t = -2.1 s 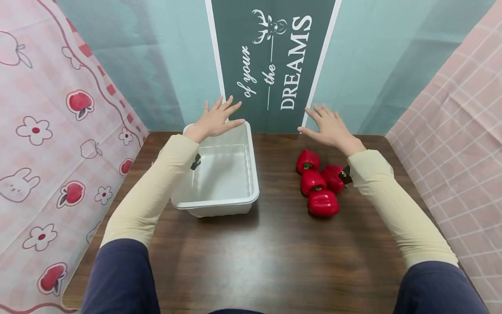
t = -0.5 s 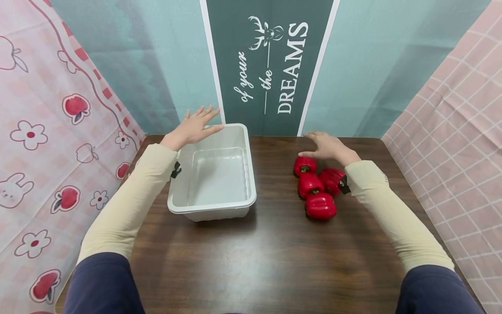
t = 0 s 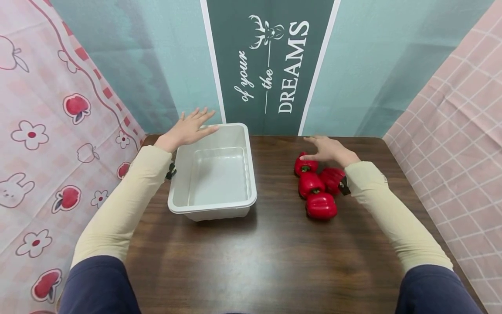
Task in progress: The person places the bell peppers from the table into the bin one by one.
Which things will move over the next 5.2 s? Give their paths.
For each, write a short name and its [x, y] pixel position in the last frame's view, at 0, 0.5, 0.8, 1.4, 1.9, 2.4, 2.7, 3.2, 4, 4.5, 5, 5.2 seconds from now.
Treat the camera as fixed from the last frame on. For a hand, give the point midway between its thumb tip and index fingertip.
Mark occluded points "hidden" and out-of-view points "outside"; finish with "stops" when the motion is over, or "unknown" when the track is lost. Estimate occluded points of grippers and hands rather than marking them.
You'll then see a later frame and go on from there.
red bell pepper: [306, 165] [306, 165] [306, 165] [306, 165] [306, 165] [305, 164] [305, 164] [305, 163] [305, 161] [302, 159] [299, 158] [297, 158]
right hand: [310, 149] [309, 154] [309, 157] [310, 161] [310, 162] [311, 160] [311, 160] [311, 159] [313, 155] [310, 153] stops

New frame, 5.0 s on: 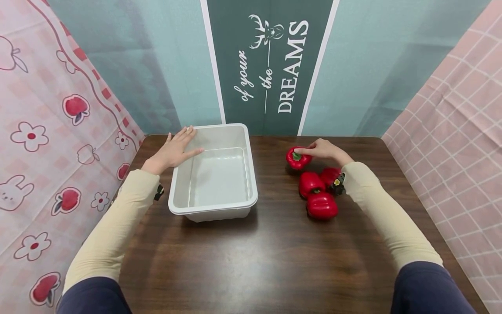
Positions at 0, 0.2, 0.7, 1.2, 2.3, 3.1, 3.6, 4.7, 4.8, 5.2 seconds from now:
red bell pepper: [299, 158] [297, 158] [295, 156] [292, 157] [286, 157] [283, 153] [279, 151] [273, 145] [273, 145] [269, 142]
right hand: [309, 156] [308, 154] [305, 153] [301, 154] [296, 153] [292, 148] [289, 146] [283, 141] [282, 140] [279, 138]

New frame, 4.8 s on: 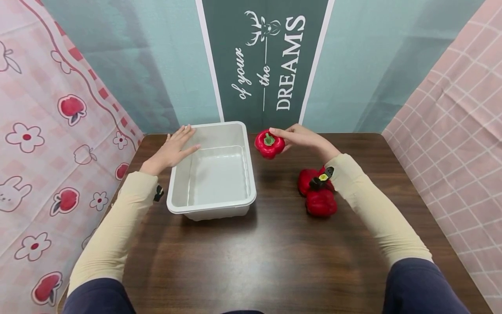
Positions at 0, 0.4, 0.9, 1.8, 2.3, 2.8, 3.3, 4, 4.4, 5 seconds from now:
red bell pepper: [270, 144] [267, 141] [262, 140] [256, 139] [253, 139] [250, 140] [247, 141] [239, 143] [234, 146] [226, 146]
right hand: [279, 138] [277, 136] [271, 134] [265, 131] [262, 131] [258, 132] [254, 133] [247, 136] [243, 139] [234, 140]

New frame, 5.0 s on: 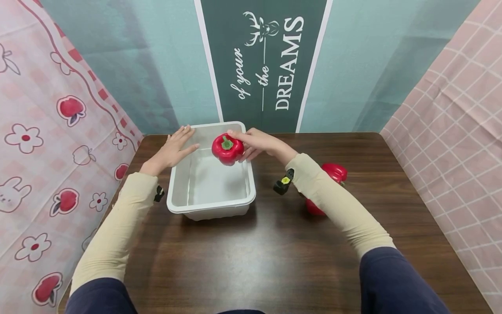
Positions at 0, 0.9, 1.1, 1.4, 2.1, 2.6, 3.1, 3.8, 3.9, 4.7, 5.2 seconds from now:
red bell pepper: [227, 148] [220, 149] [219, 150] [218, 151] [215, 155] [215, 154] [203, 192] stops
right hand: [235, 142] [227, 142] [226, 142] [224, 144] [221, 147] [220, 148] [225, 135] [238, 130] [240, 130] [251, 127] [258, 125]

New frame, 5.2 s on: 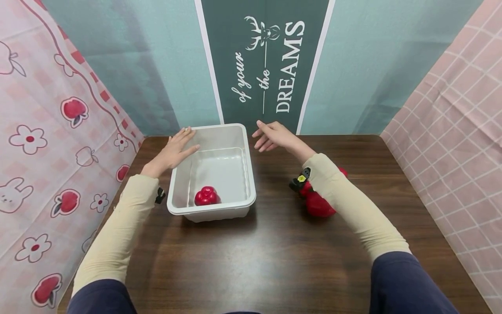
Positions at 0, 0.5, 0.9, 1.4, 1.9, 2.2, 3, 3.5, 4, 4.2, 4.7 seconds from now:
right hand: [260, 129] [264, 129] [267, 130] [271, 133] [275, 135] [277, 136] [281, 139] [284, 144] [286, 148] [287, 150] [289, 155]

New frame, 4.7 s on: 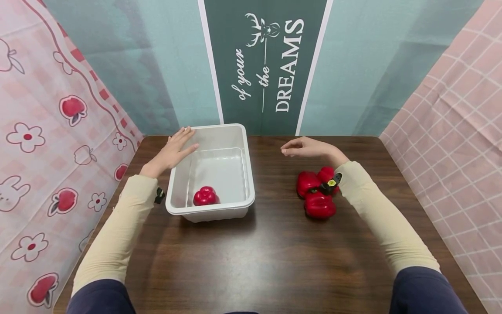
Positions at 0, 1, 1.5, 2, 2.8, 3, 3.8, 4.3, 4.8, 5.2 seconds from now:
right hand: [289, 151] [291, 154] [293, 160] [295, 164] [300, 169] [301, 171] [303, 177] [306, 181] stops

